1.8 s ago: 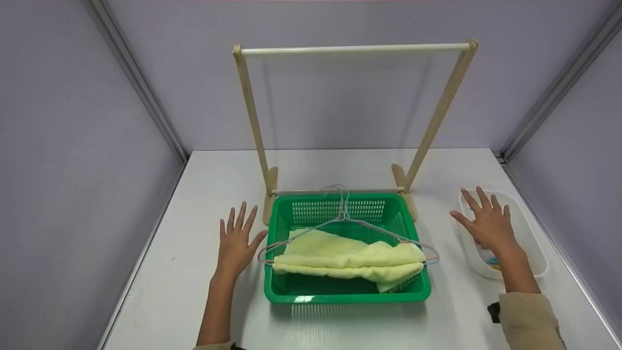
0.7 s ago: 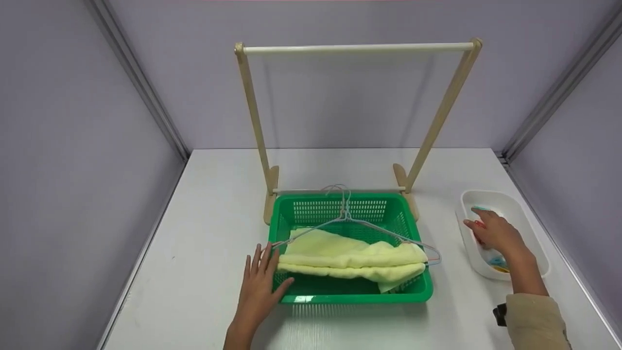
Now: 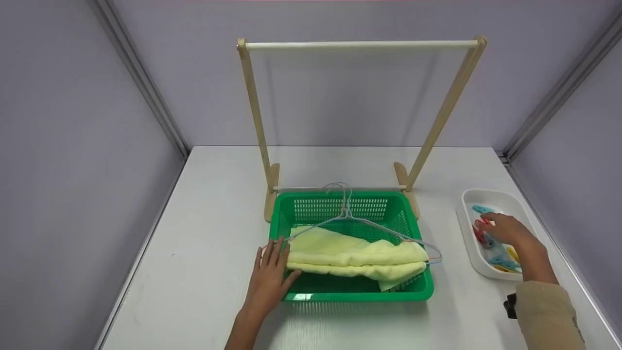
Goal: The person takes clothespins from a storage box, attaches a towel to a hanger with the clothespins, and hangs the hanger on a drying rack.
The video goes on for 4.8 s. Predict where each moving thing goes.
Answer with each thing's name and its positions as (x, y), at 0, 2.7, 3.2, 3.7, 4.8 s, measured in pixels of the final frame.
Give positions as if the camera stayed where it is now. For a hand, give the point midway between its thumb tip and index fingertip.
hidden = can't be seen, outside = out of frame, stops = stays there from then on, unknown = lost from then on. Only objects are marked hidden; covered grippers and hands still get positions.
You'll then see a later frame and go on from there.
light blue clothespin: (489, 240) hidden (494, 230) (492, 218) (476, 217)

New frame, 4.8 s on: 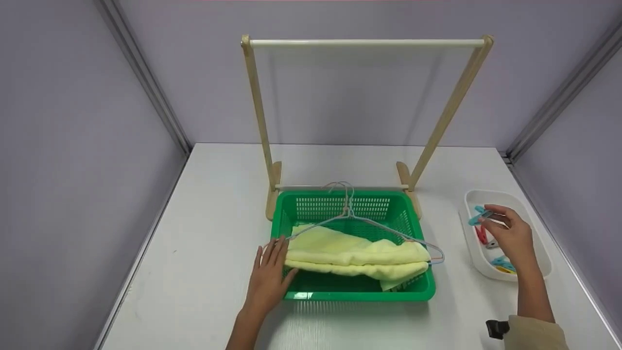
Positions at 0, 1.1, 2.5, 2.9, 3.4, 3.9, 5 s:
blue wire hanger: (351, 217) (351, 217) (354, 215) (362, 227) (363, 237) (363, 233) (361, 226)
light blue clothespin: (479, 218) (464, 227) (462, 227) (464, 228) (465, 232) stops
right hand: (480, 213) (465, 219) (462, 220) (466, 222) stops

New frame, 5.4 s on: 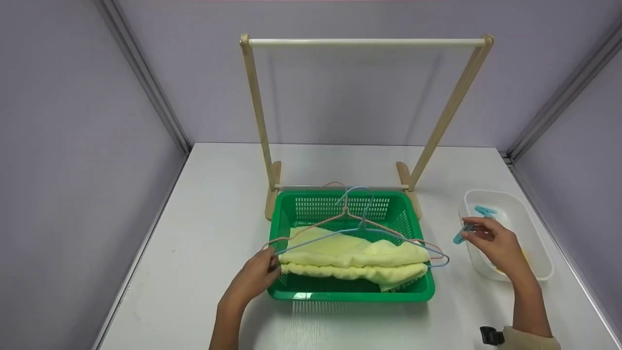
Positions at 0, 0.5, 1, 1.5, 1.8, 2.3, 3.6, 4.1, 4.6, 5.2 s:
blue wire hanger: (361, 228) (361, 228) (361, 229) (361, 229) (360, 226) (363, 230) (371, 217) (364, 207) (361, 200) (363, 187)
yellow towel: (354, 272) (353, 272) (353, 272) (353, 272) (354, 272) (353, 271) (353, 262) stops
left hand: (276, 267) (280, 257) (281, 253) (281, 252) (283, 251) (280, 251) (280, 246) (275, 243) (271, 239) (265, 227)

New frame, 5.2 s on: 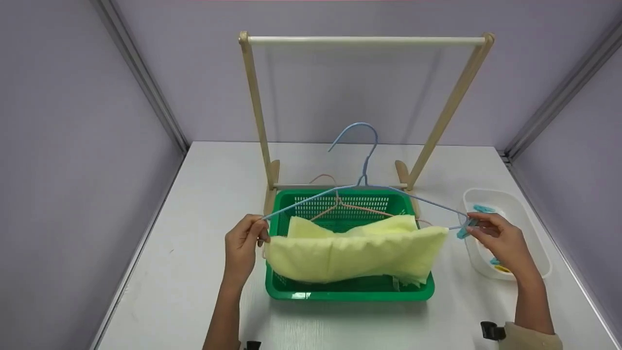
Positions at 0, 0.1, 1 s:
blue wire hanger: (363, 186) (363, 183) (367, 167)
light blue clothespin: (466, 230) (467, 229) (473, 217)
left hand: (264, 225) (263, 223) (261, 206)
right hand: (469, 222) (469, 221) (478, 211)

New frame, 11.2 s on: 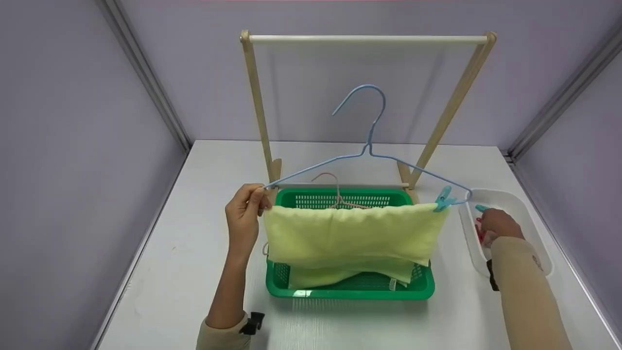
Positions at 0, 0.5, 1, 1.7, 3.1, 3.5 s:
red clothespin: hidden (479, 223) (483, 220) hidden (486, 205) (483, 199)

